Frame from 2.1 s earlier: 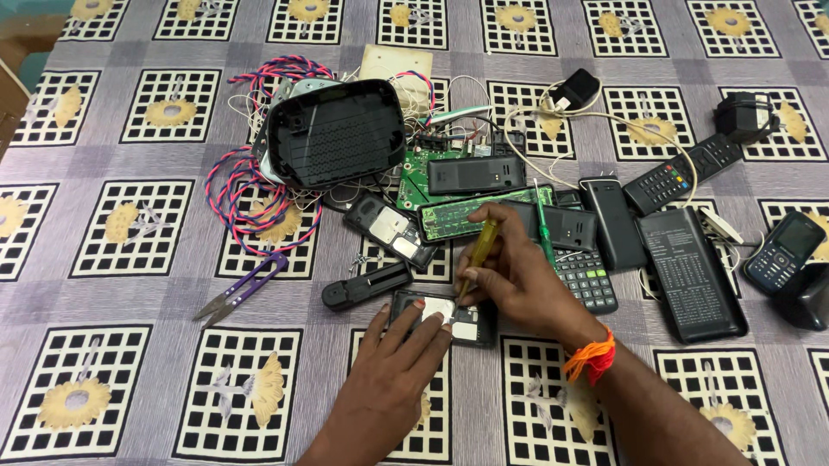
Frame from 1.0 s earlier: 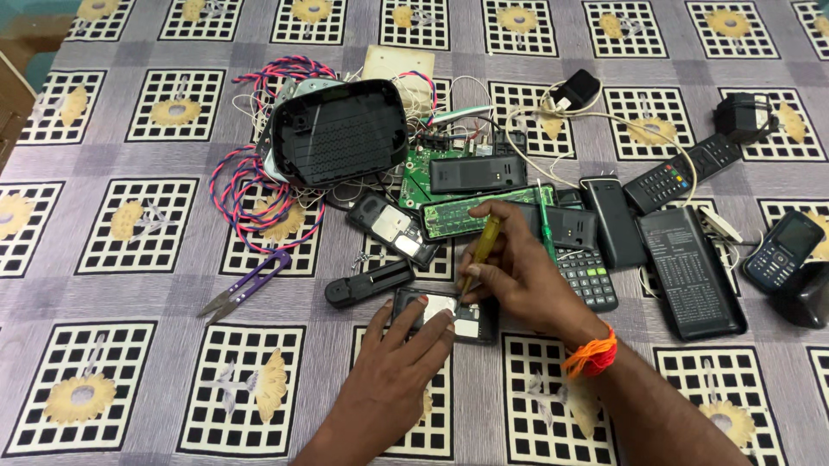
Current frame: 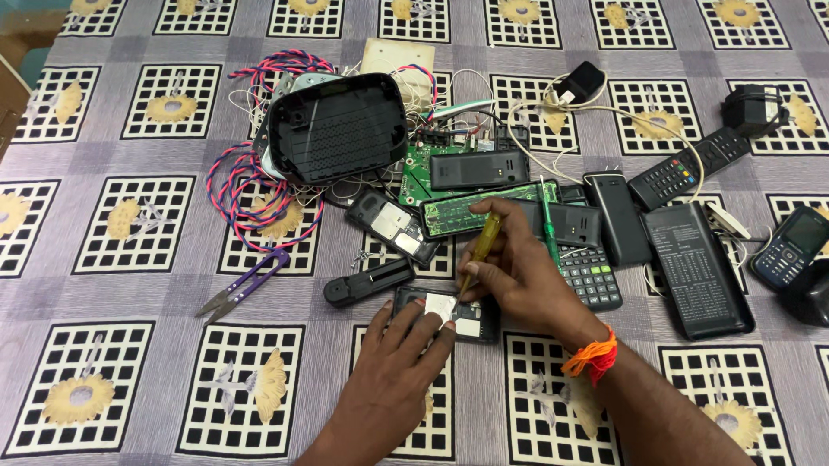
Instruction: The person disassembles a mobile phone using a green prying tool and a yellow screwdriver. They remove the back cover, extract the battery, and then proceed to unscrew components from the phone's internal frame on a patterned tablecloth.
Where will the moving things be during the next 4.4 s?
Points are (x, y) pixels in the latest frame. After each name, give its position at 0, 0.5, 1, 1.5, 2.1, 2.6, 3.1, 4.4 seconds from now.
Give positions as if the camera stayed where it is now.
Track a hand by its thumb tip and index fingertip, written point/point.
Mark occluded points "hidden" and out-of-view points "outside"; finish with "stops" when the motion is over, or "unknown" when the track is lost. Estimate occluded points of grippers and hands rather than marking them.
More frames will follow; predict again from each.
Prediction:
yellow screwdriver: (482, 247) (482, 246) (479, 249) (478, 249) (478, 249) (478, 250) (461, 273) (475, 252)
right hand: (470, 267)/(475, 207) (471, 267)/(475, 207) (467, 270)/(469, 211) (467, 270)/(467, 210) (467, 269)/(467, 210) (466, 270)/(466, 212) (462, 287)/(451, 234) (466, 271)/(462, 213)

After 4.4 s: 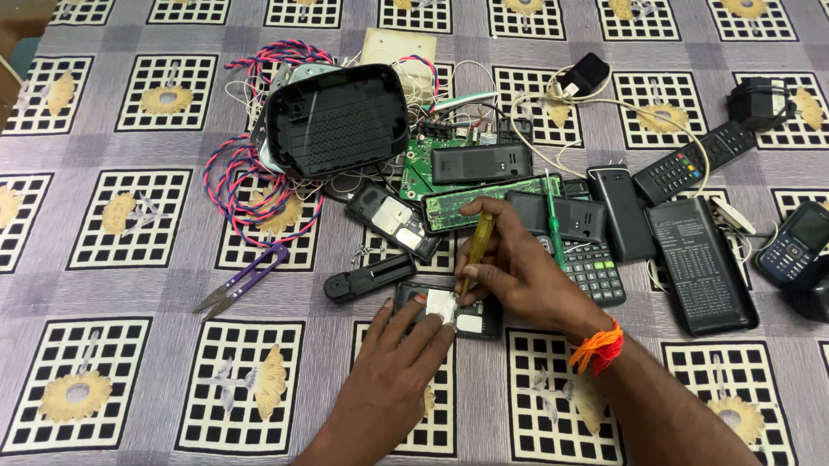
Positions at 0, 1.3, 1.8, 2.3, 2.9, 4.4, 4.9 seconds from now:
black phone with open back: hidden (448, 312) (448, 312) (448, 312) (451, 315) (429, 319) (435, 316)
yellow screwdriver: (477, 249) (471, 259) (465, 270) (468, 268) (480, 259) (462, 279) (459, 290)
right hand: (467, 269)/(464, 209) (464, 279)/(455, 223) (463, 288)/(450, 237) (462, 287)/(454, 236) (471, 280)/(468, 220) (474, 303)/(457, 262) (467, 313)/(465, 270)

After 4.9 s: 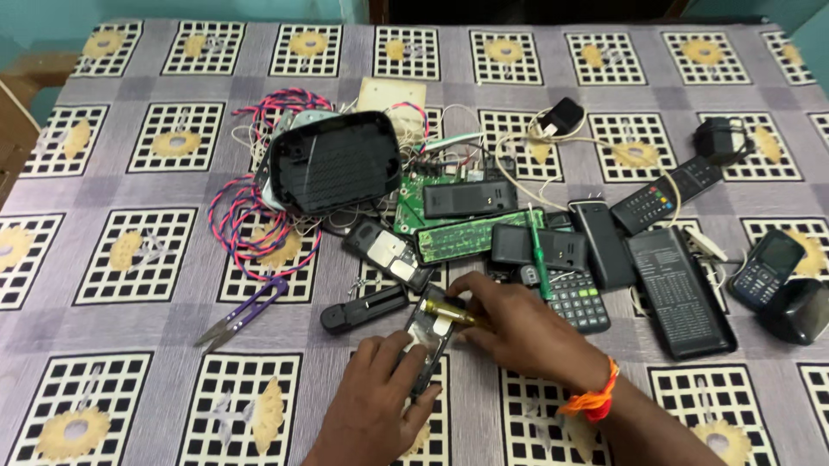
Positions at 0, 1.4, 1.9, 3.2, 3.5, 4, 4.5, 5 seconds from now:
black phone with open back: (429, 339) (447, 343) (447, 343) (444, 339) (440, 341) (438, 343) (438, 339) (437, 334)
yellow screwdriver: (451, 313) (465, 309) (493, 273) (484, 290) (475, 310) (535, 341) (531, 341) (519, 375)
green screwdriver: (538, 254) (538, 254) (538, 254) (538, 254) (538, 254) (537, 253) (562, 252) (562, 252)
left hand: (434, 395)/(422, 348) (454, 350)/(453, 332) (458, 427)/(466, 410) (466, 410)/(447, 344) (458, 405)/(447, 347) (454, 403)/(446, 339) stops
right hand: (459, 335)/(456, 293) (476, 320)/(482, 308) (499, 290)/(492, 268) (475, 305)/(476, 290) (462, 329)/(458, 309) (501, 346)/(495, 327) (501, 337)/(500, 322) (484, 362)/(482, 345)

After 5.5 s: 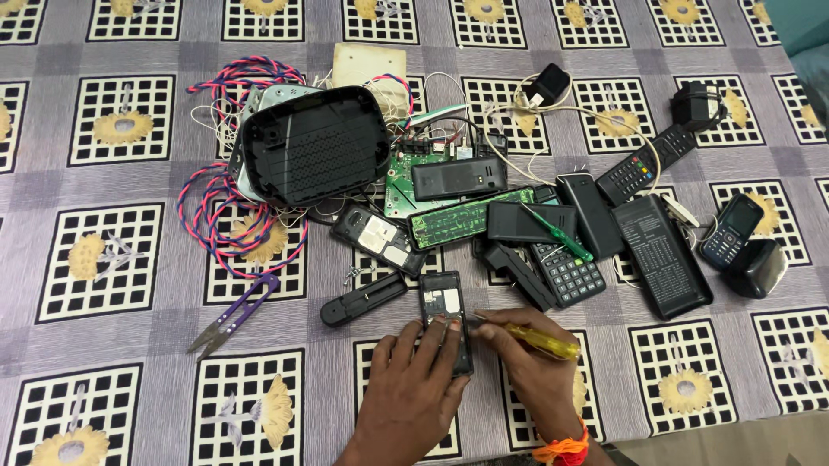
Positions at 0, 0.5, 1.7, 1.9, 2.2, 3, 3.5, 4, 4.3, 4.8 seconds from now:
yellow screwdriver: (534, 338) (530, 340) (526, 345) (525, 346) (525, 348) (527, 339) (534, 339) (529, 344) (522, 346) (520, 347)

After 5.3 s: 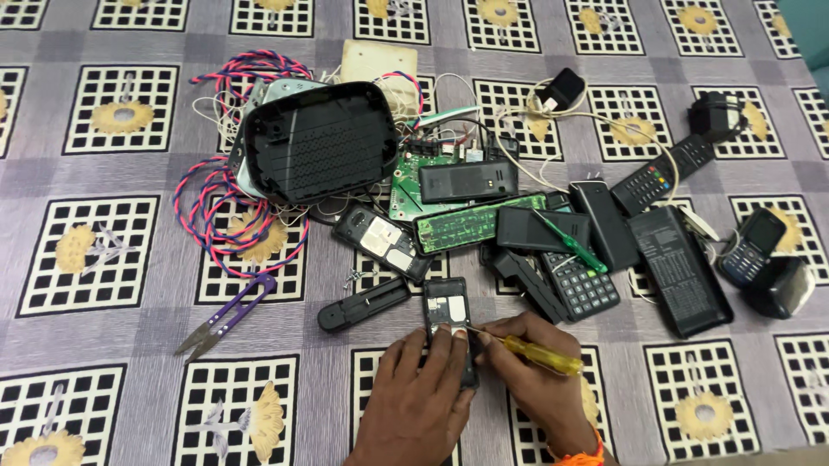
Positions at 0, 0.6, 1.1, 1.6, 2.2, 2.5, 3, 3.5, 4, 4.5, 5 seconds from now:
yellow screwdriver: (531, 351) (535, 359) (537, 348) (547, 340) (541, 339) (540, 351) (509, 330) (508, 333) (509, 340) (505, 342) (509, 335)
left hand: (470, 398)/(458, 335) (471, 398)/(458, 334) (471, 398)/(461, 337) (473, 398)/(461, 338) (447, 393)/(434, 356) (399, 383)/(430, 349) (392, 364)/(423, 341) (430, 361)/(427, 335) (425, 361)/(430, 334) (425, 360)/(432, 329) (413, 366)/(439, 333)
right hand: (486, 338)/(487, 336) (487, 341)/(491, 338) (486, 334)/(489, 332) (496, 331)/(496, 327) (493, 329)/(494, 325) (489, 338)/(489, 332) (473, 347)/(469, 333) (473, 345)/(469, 336) (474, 347)/(472, 337) (471, 351)/(469, 339) (471, 339)/(475, 327)

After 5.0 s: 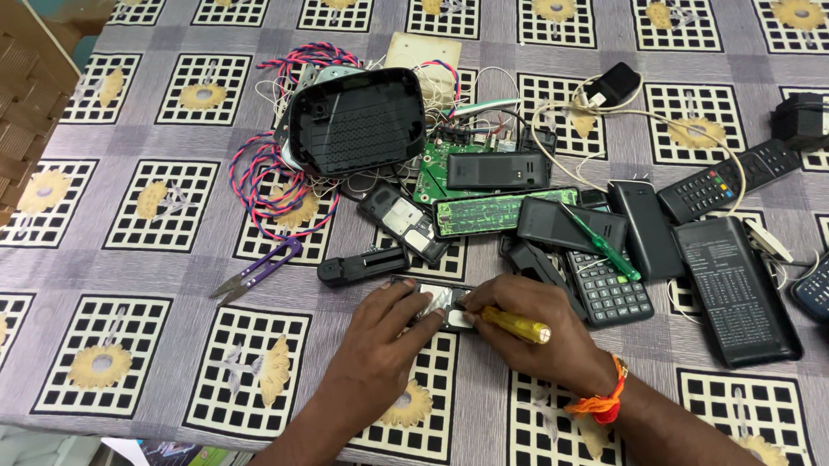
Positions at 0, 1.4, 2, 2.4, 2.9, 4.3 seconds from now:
left hand: (411, 343)/(438, 313) (410, 336)/(432, 311) (426, 333)/(431, 309) (426, 334)/(433, 309) (420, 331)/(432, 309) (397, 338)/(435, 313)

